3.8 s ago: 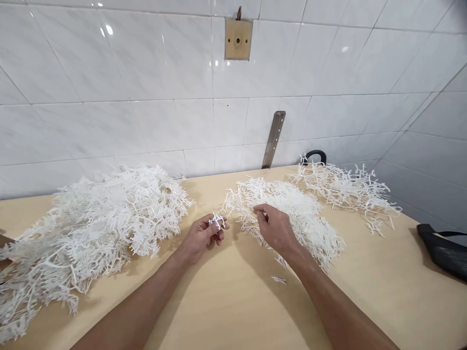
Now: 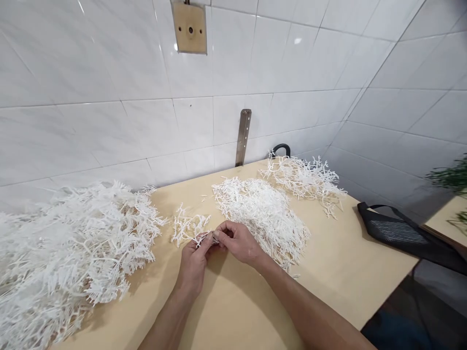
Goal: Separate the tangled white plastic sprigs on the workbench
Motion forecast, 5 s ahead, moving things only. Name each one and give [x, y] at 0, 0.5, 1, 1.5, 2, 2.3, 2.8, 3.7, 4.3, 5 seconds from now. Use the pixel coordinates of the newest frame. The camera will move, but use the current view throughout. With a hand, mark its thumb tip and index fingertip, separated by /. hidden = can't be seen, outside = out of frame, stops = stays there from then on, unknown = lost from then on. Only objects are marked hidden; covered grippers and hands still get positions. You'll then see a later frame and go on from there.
left hand: [214, 233]/[220, 234] [211, 233]/[213, 246] [213, 236]/[210, 246] [214, 238]/[208, 248] [212, 237]/[208, 252] [214, 241]/[209, 251] [211, 239]/[205, 248] [208, 242]/[205, 248] [208, 236]/[203, 245] [207, 233]/[202, 248]
right hand: [215, 233]/[217, 239] [215, 235]/[218, 243] [216, 234]/[217, 246] [213, 239]/[216, 244] [215, 237]/[216, 243] [217, 239]/[215, 242] [224, 228]/[224, 227] [216, 239]/[214, 243] [235, 219]/[237, 219] [211, 240]/[210, 240]

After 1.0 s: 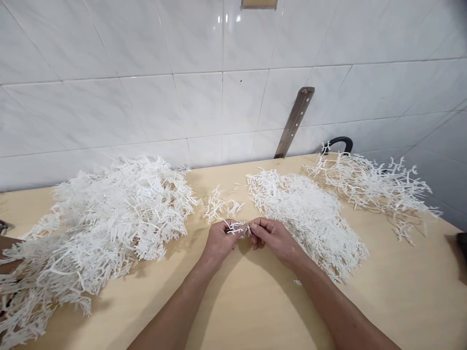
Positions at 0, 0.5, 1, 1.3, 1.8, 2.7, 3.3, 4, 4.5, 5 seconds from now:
left hand: [249, 226]/[243, 235] [250, 228]/[241, 237] [249, 227]/[242, 240] [248, 231]/[242, 240] [245, 228]/[238, 235] [241, 230]/[237, 236] [243, 224]/[236, 233] [242, 221]/[235, 235] [239, 233]/[235, 237] [242, 220]/[238, 233]
right hand: [251, 224]/[250, 236] [248, 229]/[248, 234] [250, 228]/[249, 233] [250, 229]/[247, 232] [260, 221]/[258, 219] [249, 230]/[246, 233] [275, 214]/[275, 214] [244, 229]/[243, 228] [245, 231]/[242, 233] [265, 215]/[269, 215]

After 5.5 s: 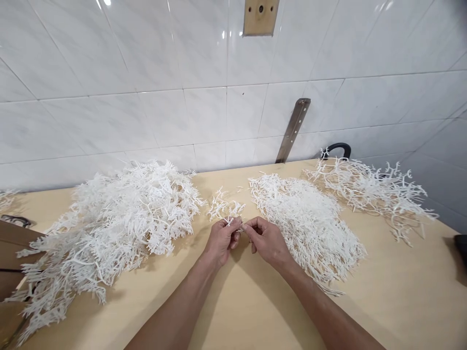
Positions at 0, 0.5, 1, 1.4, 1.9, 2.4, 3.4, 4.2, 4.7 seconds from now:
left hand: [243, 217]/[238, 228] [247, 221]/[241, 232] [248, 222]/[241, 232] [242, 229]/[239, 233] [244, 221]/[241, 231] [247, 219]/[240, 230] [241, 227]/[237, 231] [244, 218]/[239, 230] [244, 219]/[238, 230]
right hand: [243, 225]/[246, 232] [248, 224]/[251, 231] [249, 230]/[247, 234] [248, 231]/[247, 235] [256, 219]/[258, 223] [248, 228]/[246, 230] [247, 232]/[248, 236] [246, 231]/[243, 230] [246, 231]/[246, 237]

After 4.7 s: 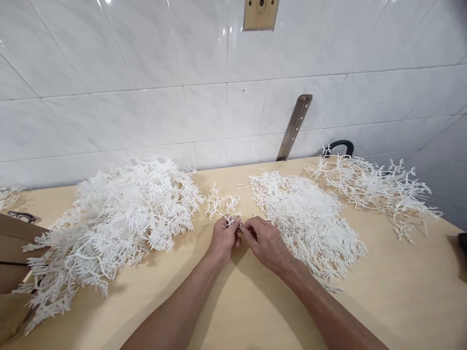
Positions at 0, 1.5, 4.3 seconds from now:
bare white plastic sprig: [225, 210] [234, 218] hidden
left hand: [244, 215]/[238, 226] [250, 237]/[253, 239] [239, 225]/[242, 225]
right hand: [246, 228]/[245, 233] [251, 219]/[247, 225] [386, 179]/[395, 159]

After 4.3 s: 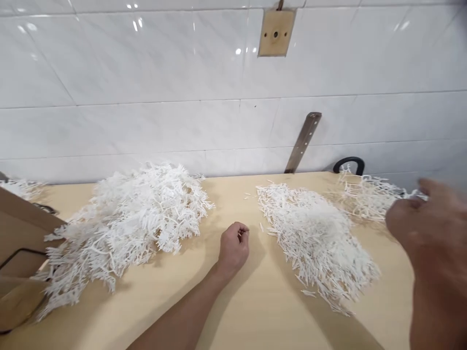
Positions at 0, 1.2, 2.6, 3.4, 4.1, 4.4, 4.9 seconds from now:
leafy white plastic sprig: hidden [214, 203] [213, 208] [220, 205] [225, 203] [230, 202] [227, 199]
left hand: [245, 233]/[248, 234] [224, 222]/[229, 216] [187, 214]/[187, 206] [106, 196]/[106, 190] [182, 208]/[189, 200] [215, 243]/[219, 250] [228, 212]/[224, 197]
right hand: [397, 198]/[406, 179] [220, 195]/[227, 202] [223, 193]/[228, 204] unknown

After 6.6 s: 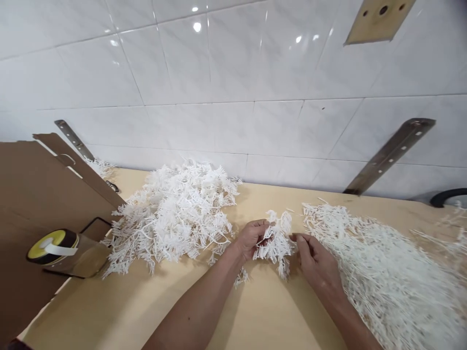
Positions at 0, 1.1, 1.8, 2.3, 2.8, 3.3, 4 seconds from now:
leafy white plastic sprig: [276, 241] [280, 248] [286, 237] [289, 236] [283, 231] [263, 228] [272, 224]
left hand: [274, 224]/[269, 230] [281, 225]/[283, 229] [273, 217]/[273, 224] [271, 215]/[272, 222] [272, 222]/[269, 221] [262, 210]/[257, 212] [268, 217]/[264, 217]
right hand: [298, 240]/[293, 238] [301, 241]/[296, 236] [335, 233]/[336, 230] [343, 233]/[339, 229] [337, 223]/[330, 218] [303, 230]/[300, 226] [281, 233]/[280, 238]

